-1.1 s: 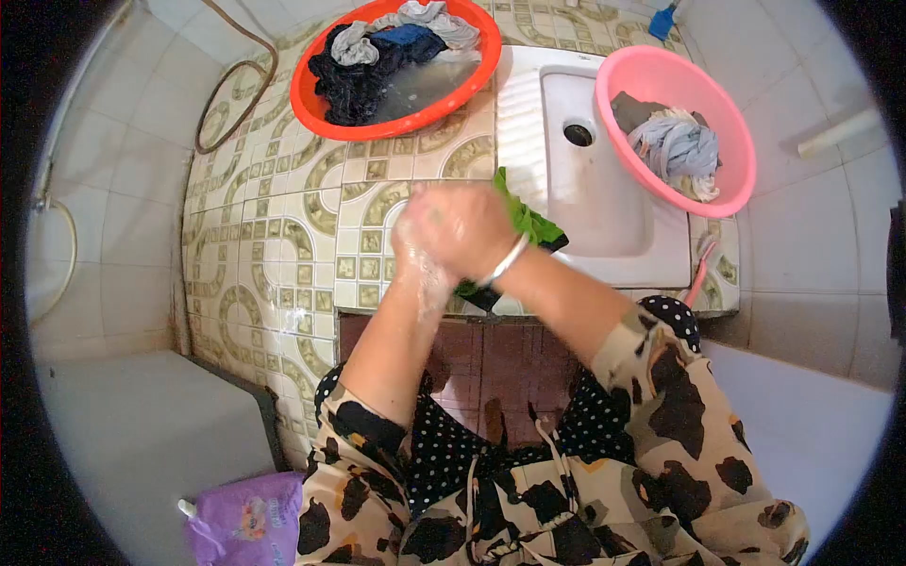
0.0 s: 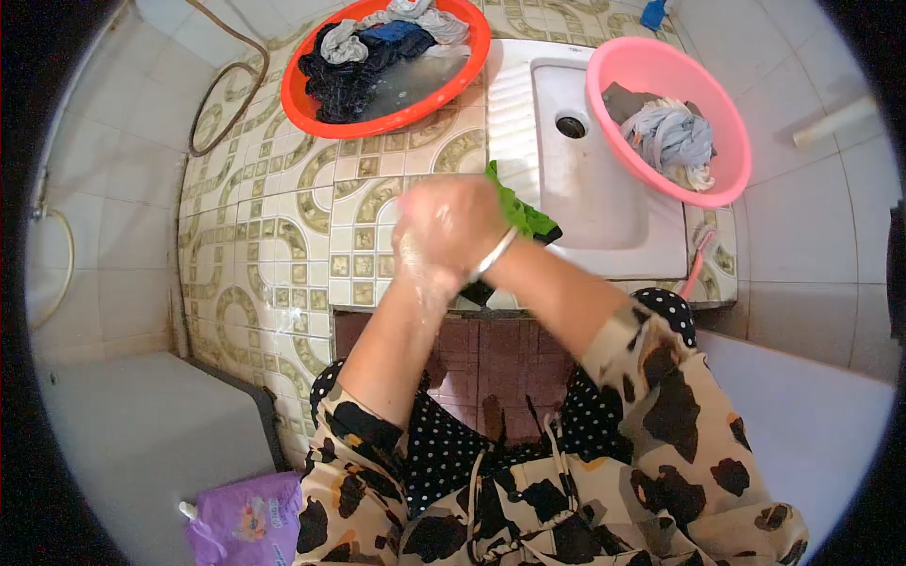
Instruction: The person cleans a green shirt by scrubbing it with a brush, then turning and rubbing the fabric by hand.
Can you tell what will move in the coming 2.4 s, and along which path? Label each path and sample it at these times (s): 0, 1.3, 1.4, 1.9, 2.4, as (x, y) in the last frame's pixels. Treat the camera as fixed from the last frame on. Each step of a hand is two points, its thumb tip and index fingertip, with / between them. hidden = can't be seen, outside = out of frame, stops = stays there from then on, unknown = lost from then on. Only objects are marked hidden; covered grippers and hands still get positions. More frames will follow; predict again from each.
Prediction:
green shirt with black trim: (507, 224) (438, 201) (447, 188) (480, 220) (466, 247)
left hand: (460, 211)/(455, 215) (330, 185)/(380, 165) (347, 180)/(391, 162) (422, 189)/(450, 185) (443, 185)/(473, 184)
right hand: (408, 224)/(425, 226) (513, 152)/(494, 132) (537, 116)/(515, 101) (378, 250)/(390, 238) (422, 176)/(442, 190)

